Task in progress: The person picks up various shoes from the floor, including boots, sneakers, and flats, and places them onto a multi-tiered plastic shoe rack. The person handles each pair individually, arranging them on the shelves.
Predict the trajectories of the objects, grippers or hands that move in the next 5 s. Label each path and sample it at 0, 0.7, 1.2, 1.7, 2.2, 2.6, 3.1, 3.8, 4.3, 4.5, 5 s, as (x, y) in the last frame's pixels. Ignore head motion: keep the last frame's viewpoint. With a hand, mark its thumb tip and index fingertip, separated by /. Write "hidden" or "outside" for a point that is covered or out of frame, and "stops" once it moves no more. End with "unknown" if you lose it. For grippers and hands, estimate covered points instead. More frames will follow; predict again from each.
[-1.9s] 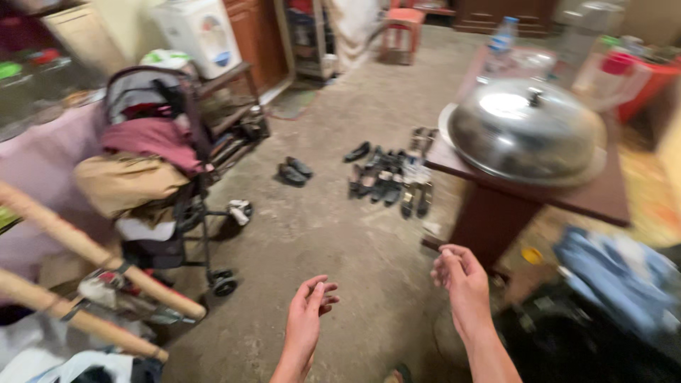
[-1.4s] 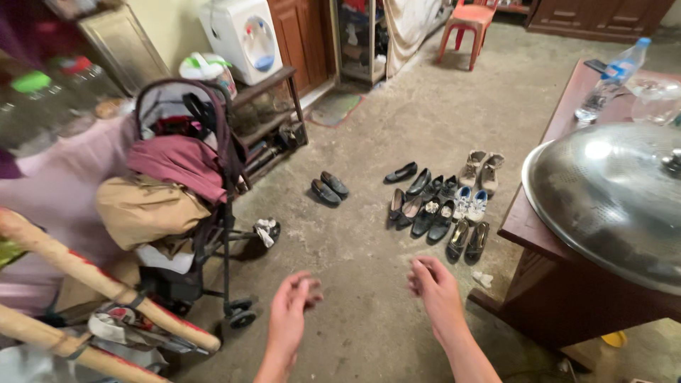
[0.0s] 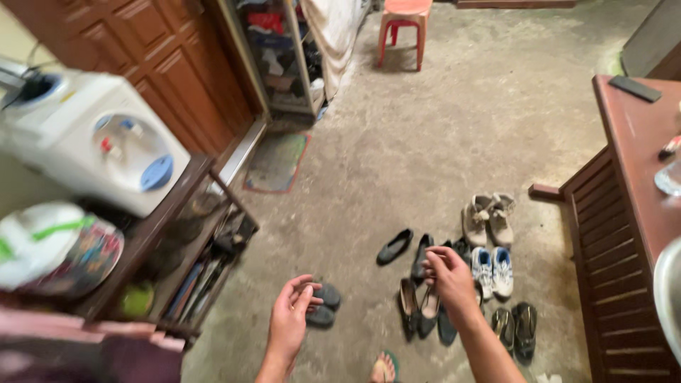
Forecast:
beige lace-up boot: (475, 221) (475, 221) (475, 221) (475, 221) (475, 221) (474, 209) (480, 174) (499, 294) outside outside outside
left hand: (308, 287)/(311, 277) (367, 143)/(372, 143) (421, 114)/(425, 117) (457, 152)/(460, 152) (450, 181)/(452, 181) (448, 178)/(449, 180) (464, 147)/(463, 158) (496, 234)/(488, 250) outside outside outside
right hand: (430, 253)/(426, 252) (451, 171)/(449, 171) (471, 154)/(472, 156) (475, 180)/(484, 184) (475, 207)/(489, 213) (476, 203)/(481, 207) (483, 160)/(490, 163) (469, 269)/(475, 279) outside outside unknown

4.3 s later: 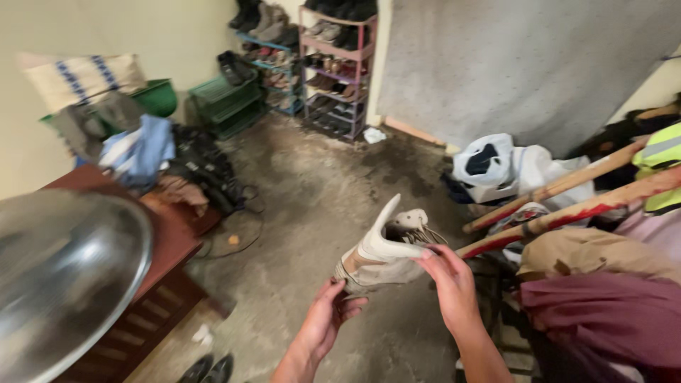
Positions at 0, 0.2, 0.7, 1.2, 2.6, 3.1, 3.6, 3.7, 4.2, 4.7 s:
beige lace-up boot: (385, 253) (395, 217) (360, 125) (320, 74) outside (218, 12) (187, 32) (183, 33) (175, 37) (176, 35)
left hand: (341, 280)/(352, 277) (352, 240)/(362, 237) (326, 144)/(338, 148) (311, 101)/(315, 106) outside (216, 14)/(215, 15) (190, 39)/(191, 44) (185, 41)/(187, 46) (177, 48)/(177, 55) (180, 51)/(174, 54)
right hand: (428, 254)/(422, 249) (433, 211)/(428, 210) (385, 98)/(381, 104) (334, 40)/(333, 42) outside outside (206, 34)/(207, 37) (204, 39)/(206, 42) (248, 83)/(251, 87) (234, 66)/(236, 71)

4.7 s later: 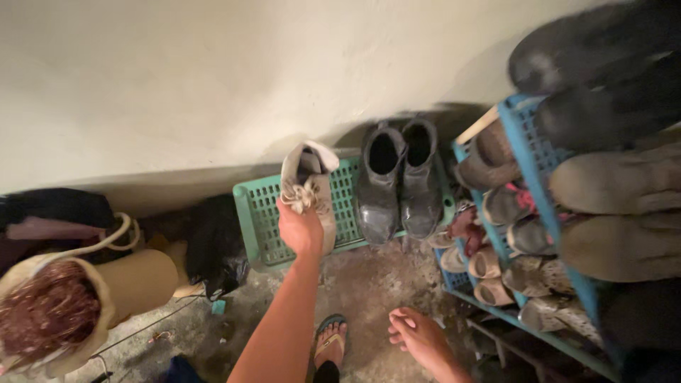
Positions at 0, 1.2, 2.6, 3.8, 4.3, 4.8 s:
beige lace-up boot: (310, 194) outside stops
left hand: (307, 198)/(290, 197) outside unknown
right hand: (395, 320)/(392, 320) outside unknown

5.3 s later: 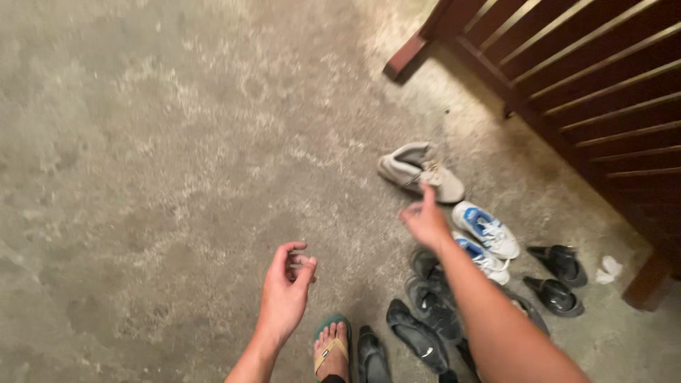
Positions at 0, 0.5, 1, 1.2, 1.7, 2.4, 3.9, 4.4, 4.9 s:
beige lace-up boot: (421, 173) (407, 176) (436, 306) outside outside hidden outside outside outside
left hand: (313, 261)/(306, 247) (306, 285)/(301, 274) (332, 270)/(323, 257) (424, 321)/(414, 296) outside unknown
right hand: (403, 212)/(425, 183) (405, 189)/(416, 183) (529, 372)/(532, 349) outside unknown

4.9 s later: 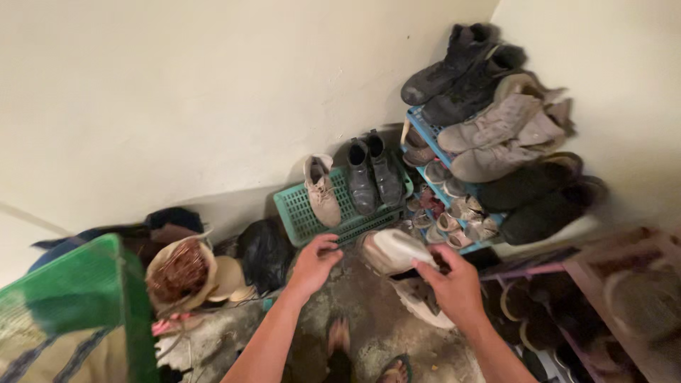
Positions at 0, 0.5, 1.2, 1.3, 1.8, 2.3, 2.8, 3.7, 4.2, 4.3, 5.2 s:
beige lace-up boot: (321, 191) (321, 191) (316, 212) (317, 211) (308, 208) (308, 208) (308, 208) hidden hidden hidden hidden
beige lace-up boot: (408, 273) (362, 216) (342, 195) (343, 197) (334, 196) (334, 196) (334, 196) hidden hidden hidden hidden
left hand: (338, 254)/(335, 239) (297, 190)/(279, 194) (293, 196)/(290, 196) (293, 195)/(291, 195) (290, 201)/(277, 204) (293, 230)/(293, 229) (285, 376)/(288, 371) outside unknown
right hand: (417, 262)/(423, 255) (358, 197)/(368, 194) (333, 169)/(343, 163) (334, 170)/(342, 163) (340, 193)/(344, 187) (373, 215)/(370, 210) (371, 256)/(366, 261) outside unknown

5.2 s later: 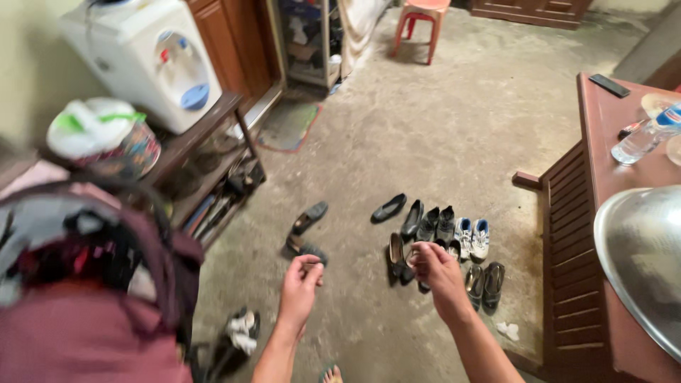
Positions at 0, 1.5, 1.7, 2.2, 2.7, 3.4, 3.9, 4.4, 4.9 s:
black flat shoe: (388, 207) (388, 207) (388, 207) (398, 211) (390, 196) (403, 177) (441, 165) (472, 248) outside
left hand: (319, 266)/(319, 262) (398, 174)/(397, 173) (397, 188)/(396, 185) (390, 204)/(388, 202) (393, 186)/(389, 174) (397, 149)/(392, 150) (442, 133)/(444, 134) (487, 210)/(490, 212) (582, 361)/(592, 369)
right hand: (425, 245)/(413, 247) (426, 182)/(424, 185) (415, 197)/(419, 199) (410, 203)/(413, 197) (401, 180)/(401, 175) (421, 169)/(423, 176) (450, 172)/(454, 182) (467, 271)/(470, 281) outside

